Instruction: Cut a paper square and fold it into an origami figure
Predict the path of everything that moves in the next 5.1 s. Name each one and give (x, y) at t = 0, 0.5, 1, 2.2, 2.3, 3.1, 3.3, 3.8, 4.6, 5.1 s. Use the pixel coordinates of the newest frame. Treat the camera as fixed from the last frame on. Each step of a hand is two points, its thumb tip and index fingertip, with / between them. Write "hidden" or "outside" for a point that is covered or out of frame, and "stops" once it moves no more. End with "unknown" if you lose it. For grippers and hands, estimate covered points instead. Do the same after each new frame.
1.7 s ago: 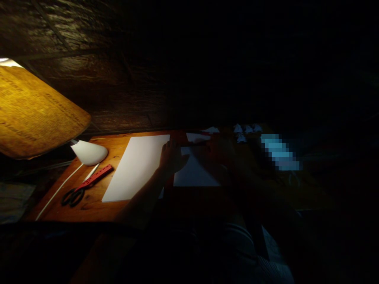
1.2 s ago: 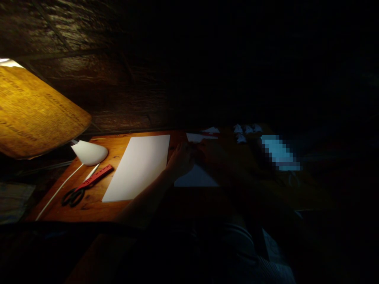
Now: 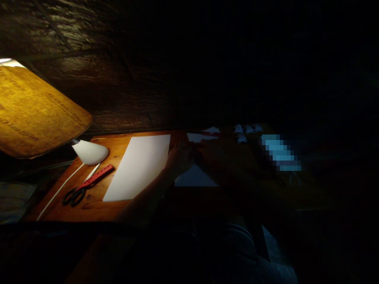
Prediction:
left hand: (191, 157)/(192, 151) (180, 150)/(180, 152) (181, 152)/(179, 151) (188, 142)/(186, 145) (190, 143)/(188, 147) (189, 144)/(189, 143) (188, 144)/(187, 142) (185, 144)/(187, 143) (189, 146)/(184, 142) (192, 145)/(189, 146)
right hand: (198, 152)/(194, 148) (207, 147)/(205, 147) (204, 148)/(206, 147) (196, 148)/(200, 148) (197, 146)/(201, 148) (201, 142)/(208, 146) (201, 143)/(203, 143) (203, 142)/(203, 144) (196, 147)/(201, 149) (196, 146)/(198, 148)

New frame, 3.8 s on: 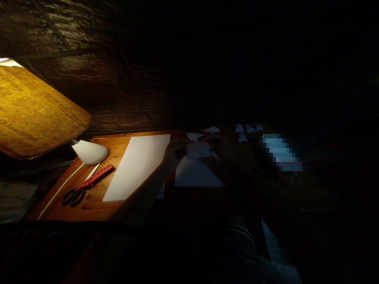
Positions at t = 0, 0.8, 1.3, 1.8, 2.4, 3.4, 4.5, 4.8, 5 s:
small white folding paper: (198, 149) (193, 146) (191, 149) (192, 150) (192, 150) (192, 150) (193, 158) stops
left hand: (185, 144)/(187, 142) (189, 146)/(184, 142) (192, 145)/(189, 146) (191, 144)/(190, 144) (191, 144)/(190, 142) (189, 144)/(187, 145) (191, 146)/(188, 149) stops
right hand: (203, 141)/(203, 144) (197, 146)/(201, 149) (196, 146)/(198, 148) (195, 145)/(198, 150) (196, 144)/(197, 148) (198, 142)/(199, 148) (195, 148)/(196, 153) (198, 144)/(200, 149) (198, 145)/(200, 150)

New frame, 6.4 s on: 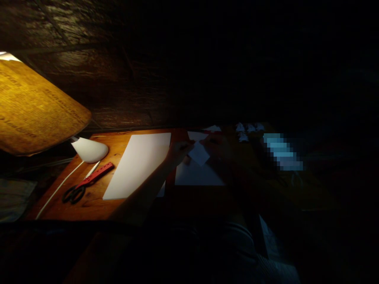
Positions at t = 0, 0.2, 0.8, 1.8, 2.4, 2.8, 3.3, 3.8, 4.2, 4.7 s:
right hand: (199, 140)/(207, 147) (199, 139)/(208, 146) (204, 137)/(210, 143) (197, 146)/(200, 149) (197, 146)/(198, 148) (199, 145)/(199, 147) (199, 144)/(200, 147) (201, 141)/(203, 145) (198, 147)/(198, 150) (202, 144)/(203, 149)

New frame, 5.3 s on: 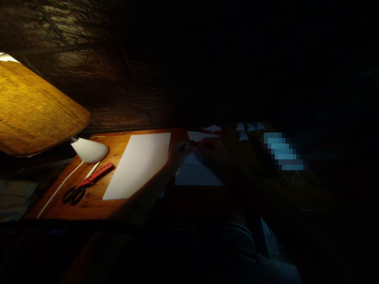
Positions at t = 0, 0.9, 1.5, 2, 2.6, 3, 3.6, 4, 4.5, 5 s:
small white folding paper: (192, 156) (192, 146) (189, 147) (194, 142) (195, 139) (193, 140) (190, 142) (189, 139) (199, 147) (194, 151)
left hand: (195, 149)/(193, 149) (189, 140)/(185, 145) (182, 139)/(179, 143) (188, 143)/(186, 134) (186, 139)/(188, 138) (183, 136)/(181, 140) (181, 136)/(178, 140) (182, 136)/(180, 143) (193, 144)/(189, 150) (191, 143)/(191, 144)
right hand: (198, 148)/(199, 151) (196, 148)/(204, 153) (196, 151)/(202, 155) (203, 138)/(206, 144) (203, 135)/(201, 142) (199, 142)/(202, 144) (197, 154)/(196, 152) (197, 154)/(193, 145) (199, 142)/(200, 145) (198, 146)/(199, 143)

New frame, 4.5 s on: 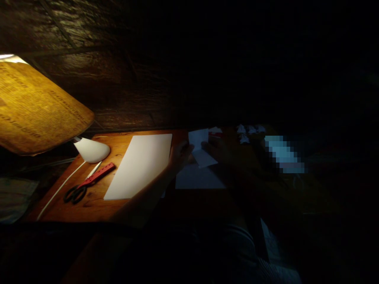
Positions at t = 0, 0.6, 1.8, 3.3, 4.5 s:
small white folding paper: (201, 148) (196, 153) (193, 154) (195, 145) (193, 147)
left hand: (195, 146)/(190, 152) (192, 144)/(192, 146) (191, 142)/(189, 142) (193, 144)/(190, 150) (191, 143)/(191, 148)
right hand: (200, 143)/(201, 147) (199, 148)/(200, 145) (197, 151)/(194, 147) (198, 149)/(200, 146) (202, 145)/(200, 141)

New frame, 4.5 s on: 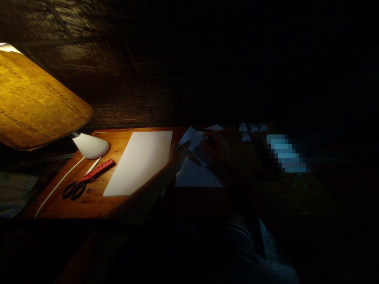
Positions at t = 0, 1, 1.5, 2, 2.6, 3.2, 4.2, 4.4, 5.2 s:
small white folding paper: (194, 144) (196, 146) (197, 148) stops
left hand: (192, 141)/(192, 145) (188, 142)/(188, 139) (188, 136)/(185, 140) (186, 134)/(189, 140) (187, 135)/(187, 140) (191, 140)/(188, 138) (192, 143)/(189, 141) (192, 141)/(191, 138) (193, 140)/(189, 147)
right hand: (203, 143)/(201, 139) (206, 140)/(202, 140) (204, 142)/(203, 140) (205, 143)/(201, 142) (201, 145)/(196, 143) (200, 145)/(200, 142) (198, 148)/(201, 147) stops

